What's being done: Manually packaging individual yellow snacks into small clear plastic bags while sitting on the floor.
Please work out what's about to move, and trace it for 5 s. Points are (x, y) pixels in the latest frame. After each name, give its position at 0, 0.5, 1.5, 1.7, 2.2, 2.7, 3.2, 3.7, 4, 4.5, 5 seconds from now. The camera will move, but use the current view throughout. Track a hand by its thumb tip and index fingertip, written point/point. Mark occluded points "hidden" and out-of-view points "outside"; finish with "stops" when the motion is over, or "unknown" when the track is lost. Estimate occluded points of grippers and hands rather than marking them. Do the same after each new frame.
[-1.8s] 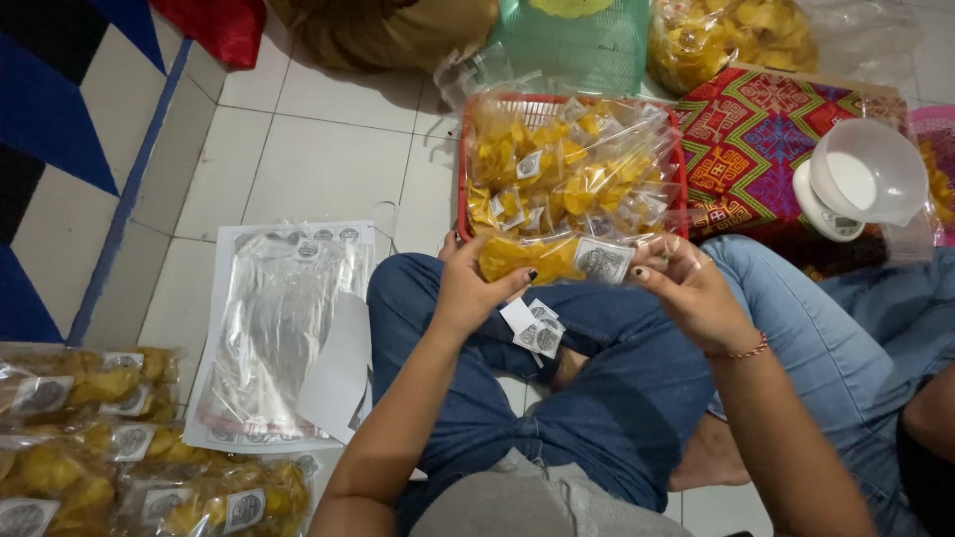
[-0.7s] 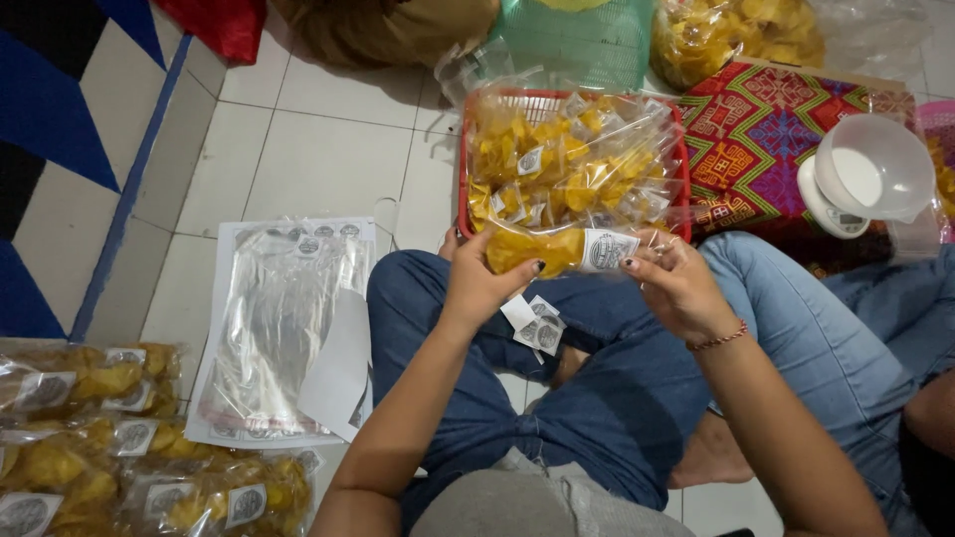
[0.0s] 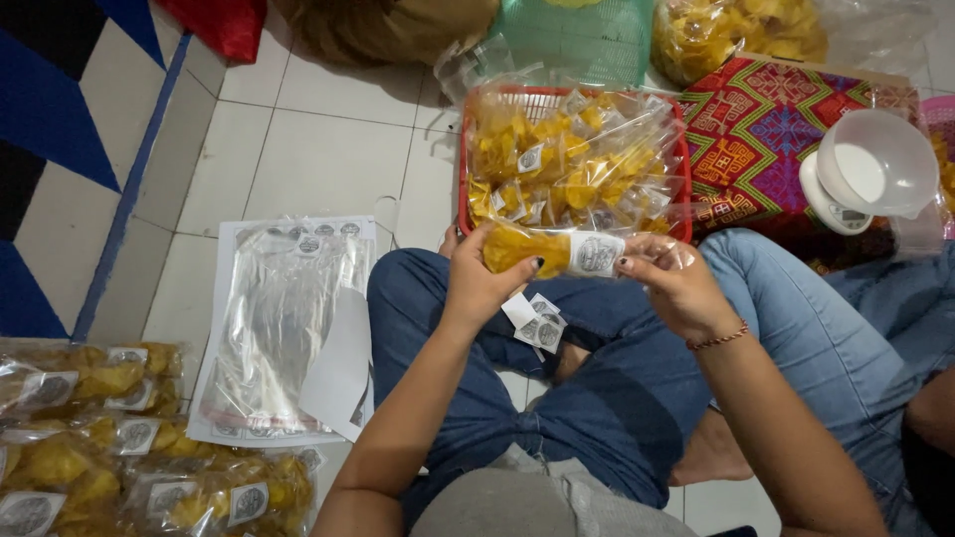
small clear labeled bag of yellow chips: (566, 252) (567, 253) (572, 265) (573, 265) (574, 269) (574, 269) (577, 267) (578, 268) (578, 268) (571, 274) (549, 292)
left hand: (524, 264)/(500, 231) (538, 274)/(509, 227) (540, 277)/(519, 248) (544, 281)/(521, 246) (548, 285)/(525, 251) (535, 274)/(525, 257) (538, 278)/(530, 257) (542, 282)/(538, 259) (539, 281)/(538, 254) (537, 290)/(533, 257) (479, 302)/(488, 280)
right hand: (616, 263)/(618, 247) (612, 253)/(622, 239) (603, 273)/(607, 248) (612, 266)/(611, 242) (605, 279)/(608, 255) (605, 273)/(610, 250) (591, 279)/(609, 249) (605, 265)/(621, 240) (603, 268)/(622, 240) (591, 283)/(604, 245) (655, 290)/(646, 277)

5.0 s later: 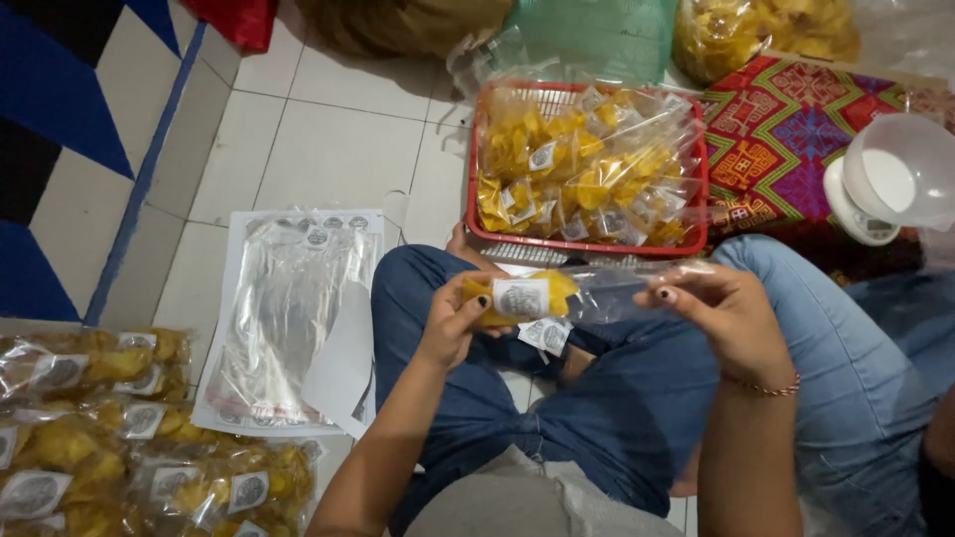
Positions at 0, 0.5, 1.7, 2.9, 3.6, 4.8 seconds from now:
small clear labeled bag of yellow chips: (555, 295) (543, 286) (581, 318) (585, 300) (574, 311) (603, 319)
left hand: (483, 302)/(493, 280) (485, 293)/(495, 281) (528, 294)/(554, 328) (561, 300)/(551, 270) (561, 297)/(559, 291) (613, 295)/(611, 291)
right hand: (664, 299)/(655, 284) (654, 273)/(644, 254) (640, 306)/(627, 260) (632, 281)/(630, 286) (636, 278)/(634, 276) (613, 302)/(611, 289)

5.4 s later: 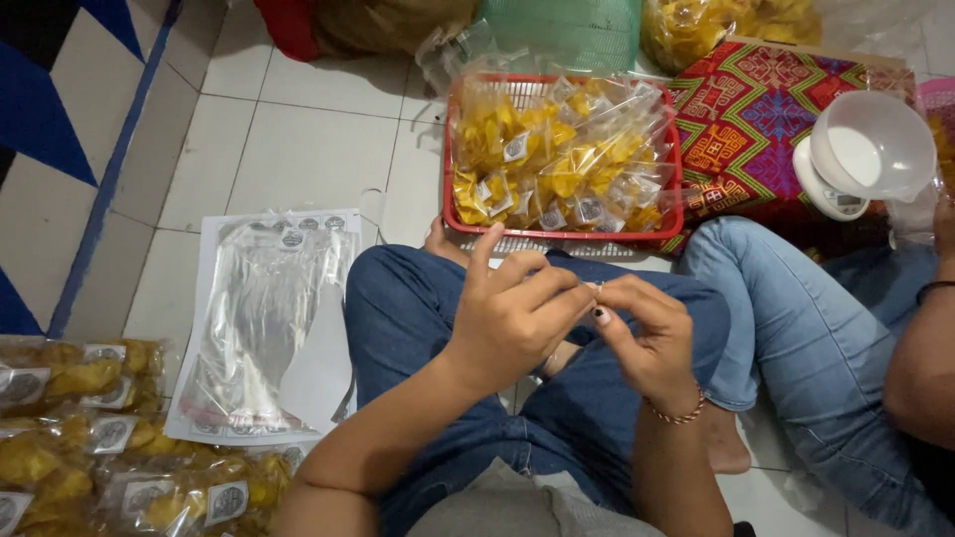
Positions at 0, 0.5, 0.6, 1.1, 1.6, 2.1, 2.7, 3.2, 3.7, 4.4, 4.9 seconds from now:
small clear labeled bag of yellow chips: (582, 318) (583, 319) (583, 319) (589, 319) (583, 326) (587, 323) (579, 318) (576, 317) (565, 312) (560, 311) (558, 307)
thin clear adhesive backing strip: hidden hidden hidden hidden hidden hidden hidden hidden (566, 275) (540, 272) (502, 265)
left hand: (595, 290)/(587, 291) (588, 286)/(590, 286) (586, 284)/(591, 284) (603, 281)/(597, 272) (598, 279)/(596, 287) (597, 284)/(597, 279) (582, 279)/(586, 286) (578, 275)/(580, 281) (547, 256)/(558, 262) (510, 257)/(520, 258) (463, 250)/(475, 255)
right hand: (593, 306)/(582, 298) (596, 304)/(579, 290) (597, 301)/(581, 287) (600, 298)/(590, 292) (600, 302)/(588, 290) (600, 301)/(594, 295) (593, 298)/(585, 296) (594, 295)/(583, 293) (603, 292)/(592, 290) stops

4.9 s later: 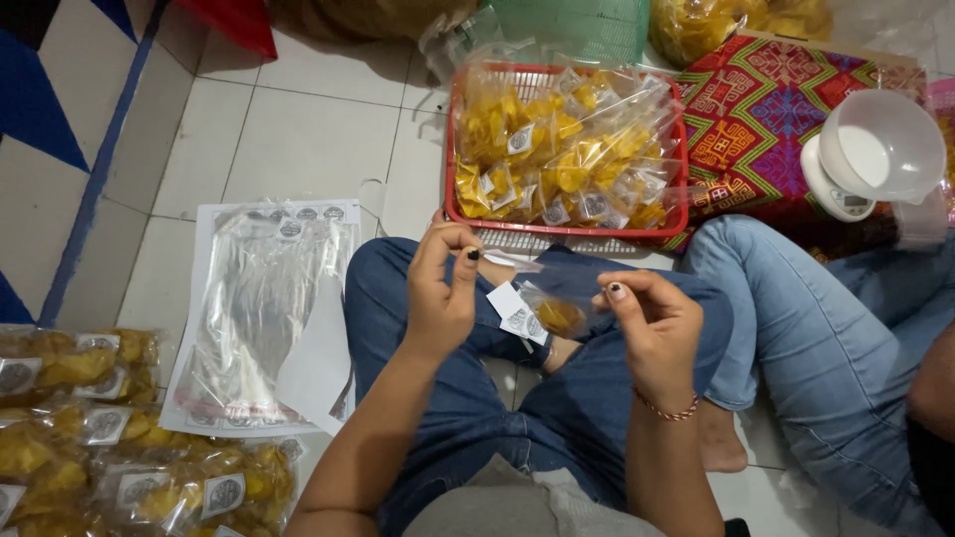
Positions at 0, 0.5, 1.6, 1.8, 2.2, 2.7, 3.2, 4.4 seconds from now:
thin clear adhesive backing strip: (507, 260) (465, 248) (373, 219) (373, 217) hidden hidden hidden hidden
left hand: (468, 243)/(480, 248) (427, 235)/(439, 240) (379, 232)/(375, 231) (379, 230)/(372, 241) (417, 249)/(405, 259) (383, 256)/(384, 253) (543, 306)/(545, 252) (544, 278)/(540, 256)
right hand: (611, 282)/(602, 281) (610, 282)/(602, 278) (632, 279)/(623, 274) (636, 277)/(627, 273) (644, 275)/(636, 270) (633, 274)/(623, 269) (625, 252)/(612, 244) (636, 248)/(625, 254)

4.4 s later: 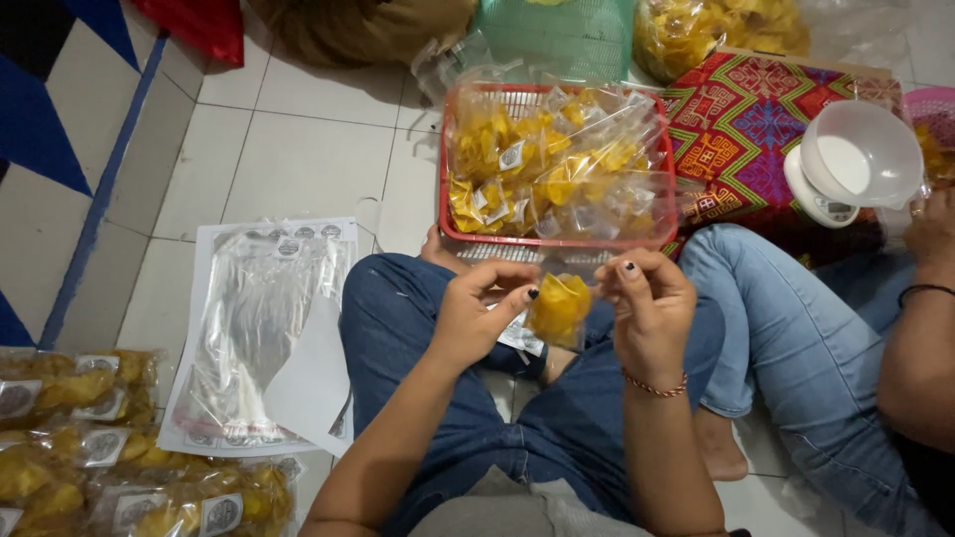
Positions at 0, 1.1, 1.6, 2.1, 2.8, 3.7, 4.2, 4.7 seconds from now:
small clear labeled bag of yellow chips: (561, 301) (554, 302) (549, 324) (576, 311) (584, 287) (579, 271) (570, 268) (563, 270)
left hand: (539, 290)/(534, 269) (549, 273)/(549, 258) (532, 270)/(544, 255) (536, 271)/(549, 287) (547, 261)/(562, 287) (570, 323)/(566, 256) (553, 302)/(550, 232) (547, 305)/(542, 235)
right hand: (627, 259)/(616, 265) (616, 266)/(612, 257) (608, 274)/(607, 261) (626, 268)/(624, 269) (643, 274)/(644, 259) (627, 244)/(646, 238) (657, 246)/(638, 217) (586, 284)/(585, 289)

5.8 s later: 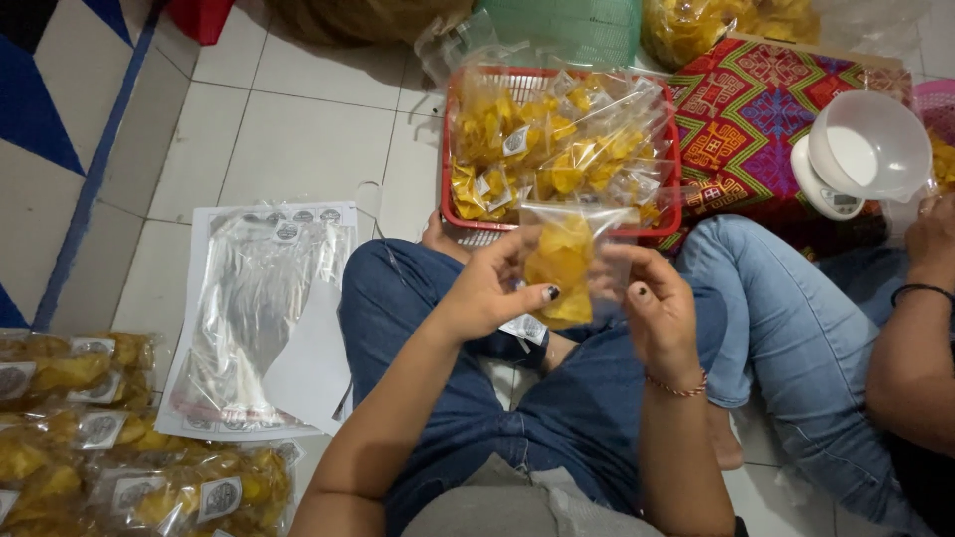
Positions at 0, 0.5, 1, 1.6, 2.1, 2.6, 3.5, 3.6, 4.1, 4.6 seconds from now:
small clear labeled bag of yellow chips: (567, 267) (572, 273) (571, 266) (575, 274) (576, 280) (566, 278) (559, 274) (561, 274) (544, 272) (554, 269)
left hand: (551, 296)/(547, 233) (559, 303)/(562, 237) (558, 296)/(557, 233) (564, 304)/(568, 239) (537, 300)/(560, 252) (550, 313)/(558, 253) (537, 301)/(551, 266) (529, 295)/(546, 259) (512, 297)/(530, 251) (525, 278)/(543, 261)
right hand: (634, 281)/(608, 250) (607, 268)/(604, 269) (666, 280)/(608, 238) (593, 285)/(600, 284) (605, 276)/(609, 284) (576, 303)/(593, 284) (588, 273)/(588, 274) (588, 275)/(589, 276) (570, 274)/(568, 274) (548, 284)/(563, 259)

